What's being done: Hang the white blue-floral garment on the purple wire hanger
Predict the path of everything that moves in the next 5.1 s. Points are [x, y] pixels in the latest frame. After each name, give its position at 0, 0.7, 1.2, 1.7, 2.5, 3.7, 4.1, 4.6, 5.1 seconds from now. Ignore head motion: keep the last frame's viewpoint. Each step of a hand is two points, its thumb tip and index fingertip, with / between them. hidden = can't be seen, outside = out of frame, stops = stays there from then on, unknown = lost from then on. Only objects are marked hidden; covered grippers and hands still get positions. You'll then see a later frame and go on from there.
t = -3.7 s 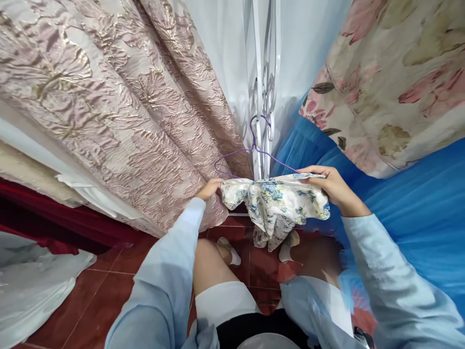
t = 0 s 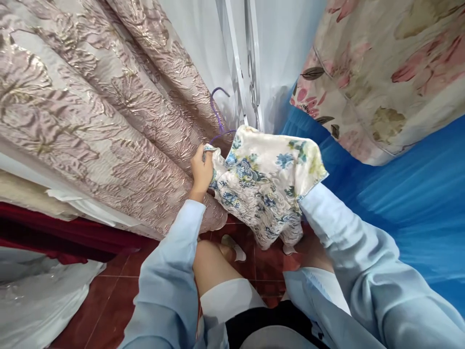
white blue-floral garment: [263, 182] [233, 229] [242, 198] [260, 195] [251, 190] [262, 182] [262, 189] [263, 191] [257, 183]
purple wire hanger: [224, 134] [263, 178] [270, 136] [264, 143] [256, 150] stops

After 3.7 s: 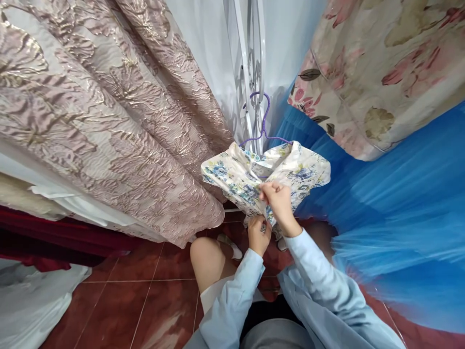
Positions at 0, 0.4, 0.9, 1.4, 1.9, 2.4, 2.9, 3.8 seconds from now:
white blue-floral garment: [262, 178] [263, 184] [265, 184] [257, 179] [262, 181] [264, 194] [271, 228] [283, 213]
left hand: [268, 222]/[268, 226] [270, 221]/[271, 223] [262, 157]/[264, 158] [187, 150]/[196, 156] [204, 171]/[205, 168] [232, 184]/[233, 185] [266, 211]/[276, 208] [242, 235]/[242, 228]
right hand: [259, 185]/[261, 195] [262, 156]/[259, 161] [265, 161]/[266, 167] [262, 209]/[263, 215] [259, 213]/[259, 217] [258, 219]/[261, 225] [266, 226]/[270, 224] unknown

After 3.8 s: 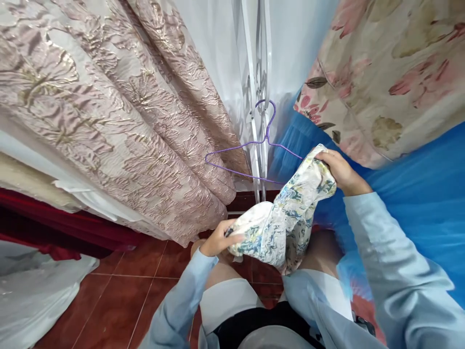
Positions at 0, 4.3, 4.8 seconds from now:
white blue-floral garment: [285, 218] [264, 198] [269, 192]
left hand: [242, 237]/[243, 231] [222, 219]/[234, 223] [269, 220]/[267, 219]

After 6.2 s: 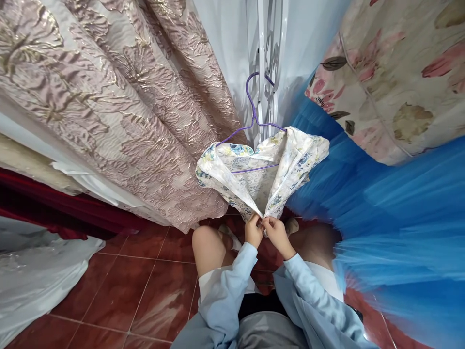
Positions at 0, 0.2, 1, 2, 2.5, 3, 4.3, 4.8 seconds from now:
white blue-floral garment: [265, 174] [264, 176] [260, 174] [250, 176] [261, 181] [269, 218] [285, 219] [273, 202]
purple wire hanger: [255, 134] [255, 134] [255, 134] [255, 134] [246, 141] [231, 135] [248, 134] [248, 134]
left hand: [262, 223]/[263, 223] [264, 223]/[264, 225] [243, 182]/[240, 173] [205, 162]/[189, 166] [221, 188]/[219, 186] [266, 250]/[266, 248] [267, 236]/[266, 228] [250, 229]/[254, 220]
right hand: [263, 220]/[263, 229] [261, 204]/[262, 215] [254, 147]/[256, 155] [258, 200]/[258, 204] [253, 169]/[252, 165] [251, 173]/[253, 172] [324, 160]/[327, 170] [284, 143]/[290, 149]

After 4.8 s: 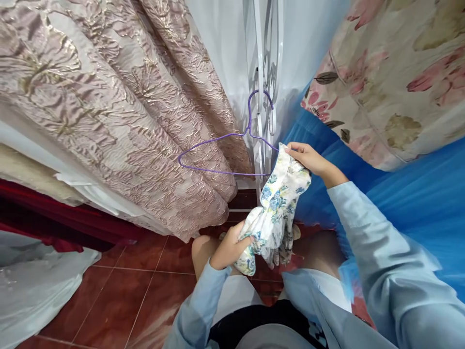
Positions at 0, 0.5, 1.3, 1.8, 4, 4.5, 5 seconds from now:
white blue-floral garment: [275, 208] [252, 199] [259, 186] [258, 189] [254, 204] [265, 196] [268, 196]
purple wire hanger: [247, 146] [247, 146] [247, 146] [247, 146] hidden [279, 143] [279, 143]
left hand: [253, 237]/[257, 227] [198, 194]/[200, 193] [213, 140]/[208, 144] [226, 149]/[227, 156] unknown
right hand: [283, 151]/[289, 156] [294, 151]/[296, 154] [293, 151]/[291, 156] [281, 128]/[286, 139] [304, 221]/[313, 209] [267, 229]/[273, 229] [271, 229]/[271, 232]

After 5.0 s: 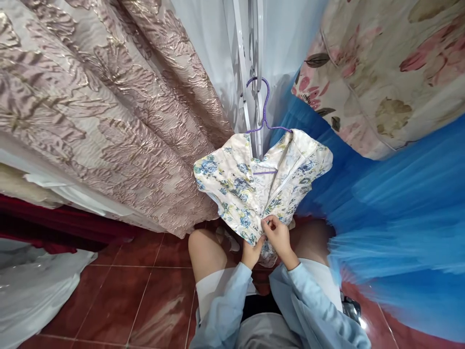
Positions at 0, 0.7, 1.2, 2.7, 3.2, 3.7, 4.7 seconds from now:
white blue-floral garment: [260, 189] [251, 187] [260, 189] [270, 189] [278, 238] [284, 240] [251, 204]
left hand: [266, 237]/[259, 226] [265, 238]/[259, 229] [217, 208]/[204, 200] [233, 182]/[234, 183] [271, 221]/[277, 215] [278, 232]/[278, 226] [209, 155]/[205, 149]
right hand: [263, 222]/[264, 225] [259, 137]/[260, 150] [266, 153]/[267, 162] [250, 206]/[256, 186] [275, 226]/[273, 228] [288, 217]/[280, 218] [301, 197]/[304, 199]

